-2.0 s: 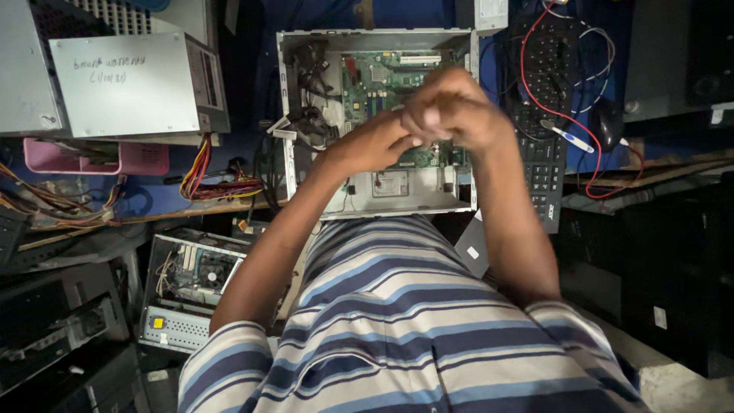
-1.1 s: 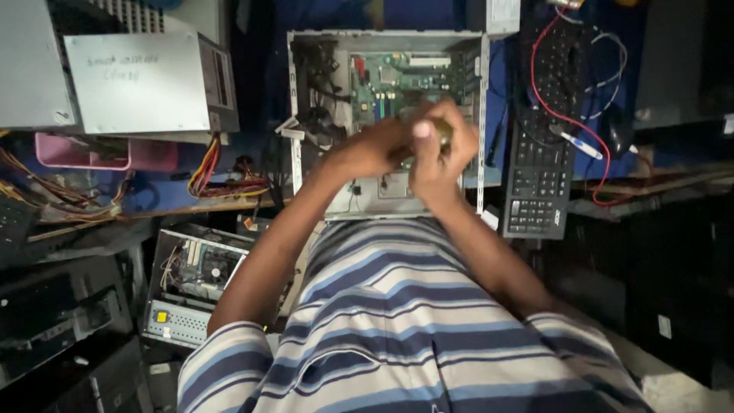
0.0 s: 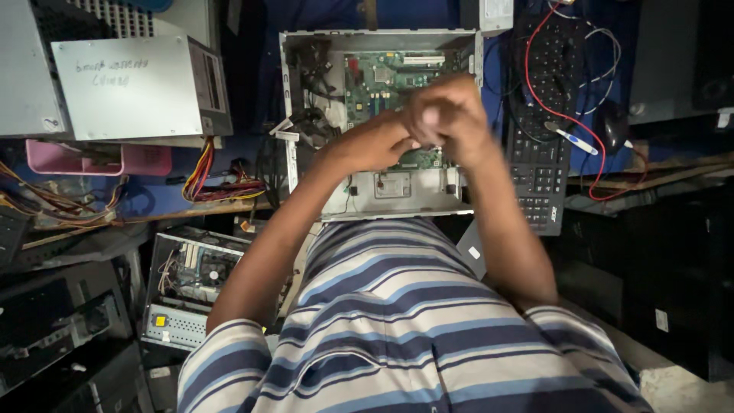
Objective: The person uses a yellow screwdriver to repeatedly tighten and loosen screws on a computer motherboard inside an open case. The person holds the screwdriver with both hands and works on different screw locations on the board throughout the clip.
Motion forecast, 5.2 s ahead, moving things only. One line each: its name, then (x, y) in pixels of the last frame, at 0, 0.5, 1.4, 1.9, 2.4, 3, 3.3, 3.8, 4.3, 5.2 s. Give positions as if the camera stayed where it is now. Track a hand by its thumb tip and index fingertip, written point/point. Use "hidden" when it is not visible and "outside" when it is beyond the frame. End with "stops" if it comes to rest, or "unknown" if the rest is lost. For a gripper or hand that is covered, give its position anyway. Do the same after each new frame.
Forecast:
yellow screwdriver: (429, 119) (445, 126) (441, 129) (435, 120) (448, 120) (437, 143) (441, 128) (443, 114) (446, 120) (448, 122)
left hand: (418, 146)/(424, 145) (413, 149)/(417, 148) (413, 150)/(421, 148) (415, 148)/(425, 148) (420, 153)/(426, 151) (413, 159)/(428, 161) (418, 150)/(428, 149) (416, 150)/(426, 150) (419, 151)/(430, 151) (422, 151)/(424, 147)
right hand: (435, 110)/(435, 133) (457, 144)/(459, 153) (449, 118)/(431, 128) (436, 131)/(441, 142) (438, 119)/(438, 129) (447, 131)/(439, 151) (433, 137)/(439, 154) (425, 127)/(436, 139) (435, 113)/(440, 125) (434, 105)/(432, 120)

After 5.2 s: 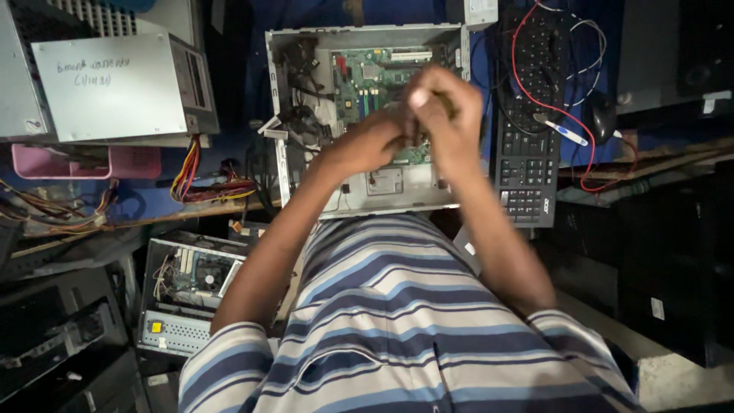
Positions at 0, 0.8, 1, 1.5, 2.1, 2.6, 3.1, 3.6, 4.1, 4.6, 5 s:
yellow screwdriver: (434, 110) (430, 111) (422, 103) (429, 120) (526, 140) (519, 136) (526, 131) (492, 127) (501, 111) (505, 113) (497, 108)
left hand: (410, 142)/(412, 138) (409, 142)/(415, 139) (408, 141)/(414, 136) (399, 144)/(403, 130) (369, 184)/(378, 161) (367, 183)/(377, 162) (367, 183)/(377, 160) (383, 163)/(391, 145) (474, 136)/(482, 127) (464, 134)/(477, 124) (470, 133)/(477, 131)
right hand: (415, 91)/(414, 107) (415, 102)/(418, 117) (410, 120)/(423, 129) (449, 90)/(438, 101) (607, 115)/(586, 134) (591, 104)/(571, 127) (606, 101)/(579, 129) (523, 105)/(525, 129) (506, 93)/(498, 107) (531, 76)/(502, 97) (512, 107)/(512, 124)

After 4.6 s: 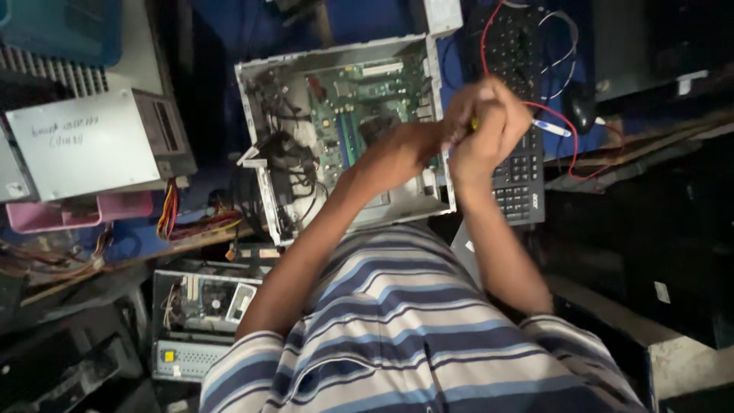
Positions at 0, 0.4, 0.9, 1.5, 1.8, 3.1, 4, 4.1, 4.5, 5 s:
yellow screwdriver: (466, 126) (457, 122) (459, 121) (462, 122) (455, 129) (455, 130) (465, 111) (453, 119) (456, 116) (457, 126)
left hand: (433, 147)/(444, 137) (438, 146)/(445, 143) (436, 151)/(441, 147) (437, 151)/(444, 149) (437, 149)/(445, 143) (425, 151)/(441, 146) (440, 149)/(440, 145) (429, 144)/(440, 141) (435, 146)/(441, 148) (436, 155)/(445, 156)
right hand: (478, 93)/(456, 114) (462, 126)/(469, 140) (458, 126)/(448, 137) (472, 120)/(455, 135) (472, 99)/(459, 128) (466, 97)/(455, 126) (458, 105)/(455, 120) (455, 64)/(447, 96) (468, 116)/(466, 135) (457, 127)/(450, 143)

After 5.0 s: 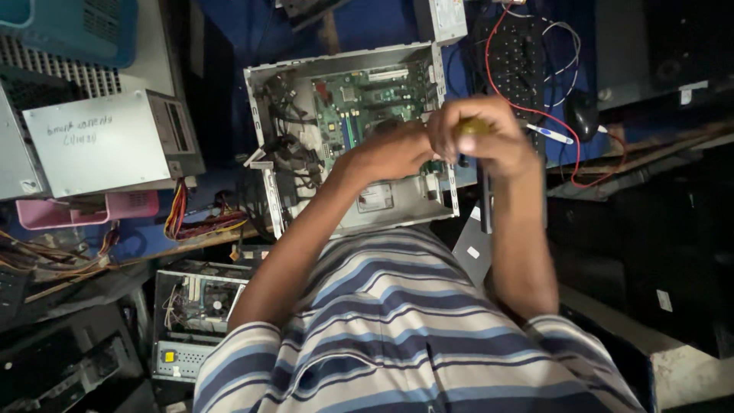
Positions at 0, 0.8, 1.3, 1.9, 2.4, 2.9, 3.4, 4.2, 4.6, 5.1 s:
yellow screwdriver: (464, 131) (454, 135) (459, 131) (458, 126) (460, 131) (448, 126) (435, 123) (458, 112) (469, 116) (464, 133)
left hand: (442, 159)/(452, 160) (436, 155)/(439, 151) (430, 152)/(436, 149) (437, 153)/(446, 149) (433, 153)/(438, 152) (425, 151)/(427, 149) (414, 154)/(423, 153) (431, 148)/(441, 145) (437, 151)/(446, 149) (435, 155)/(439, 151)
right hand: (466, 132)/(458, 148) (454, 122)/(452, 134) (455, 106)/(454, 130) (463, 97)/(460, 125) (457, 123)/(457, 142) (450, 141)/(451, 148) (427, 124)/(431, 133) (465, 84)/(462, 107) (481, 118)/(472, 133) (468, 111)/(461, 131)

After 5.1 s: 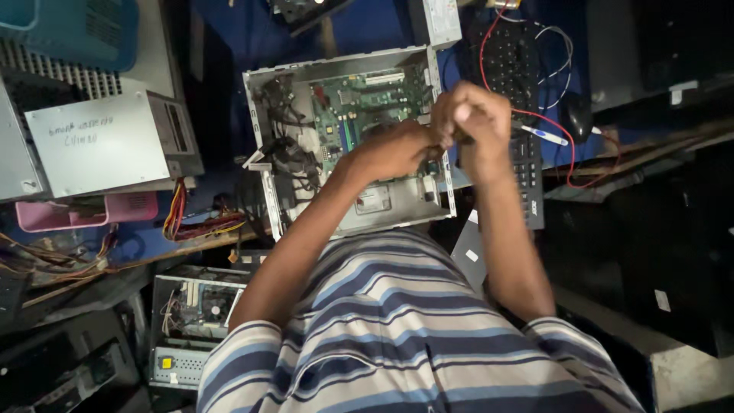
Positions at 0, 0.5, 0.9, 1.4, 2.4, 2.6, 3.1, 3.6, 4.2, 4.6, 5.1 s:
yellow screwdriver: (458, 133) (457, 135) (462, 124) (464, 123) (463, 126) (464, 127) (467, 136) (461, 128) (461, 114) (458, 140) (493, 105)
left hand: (431, 155)/(435, 152) (429, 152)/(438, 151) (433, 152)/(441, 150) (431, 151)/(440, 151) (431, 151)/(439, 148) (439, 152)/(445, 151) (434, 154)/(441, 150) (435, 154)/(442, 154) (432, 151)/(437, 147) (430, 159)/(434, 144) (352, 200)/(353, 181)
right hand: (460, 109)/(454, 130) (481, 101)/(465, 130) (472, 102)/(464, 126) (458, 115)/(459, 124) (476, 121)/(462, 142) (474, 98)/(464, 129) (467, 131)/(463, 148) (470, 125)/(460, 140) (451, 123)/(455, 133) (460, 111)/(454, 142) (562, 78)/(547, 85)

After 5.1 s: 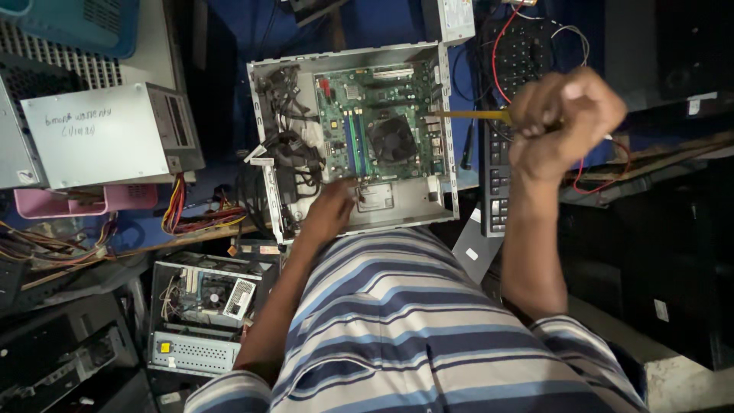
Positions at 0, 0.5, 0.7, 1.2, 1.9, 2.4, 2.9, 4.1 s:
yellow screwdriver: (507, 115) (489, 110) (484, 107) (462, 91) (450, 65) (450, 64) (463, 57) (456, 57)
left hand: (355, 200)/(357, 180) (358, 202)/(356, 185) (357, 201)/(357, 185) (399, 117)/(402, 97) (439, 100)/(444, 91) (447, 97)/(441, 95) (443, 99)/(439, 99) (438, 98)/(435, 97)
right hand: (582, 91)/(566, 97) (550, 80)/(535, 88) (546, 78)/(527, 88) (500, 37)/(481, 65) (453, 33)/(448, 47) (456, 33)/(464, 69) (463, 61)/(464, 73) (439, 46)/(441, 64)

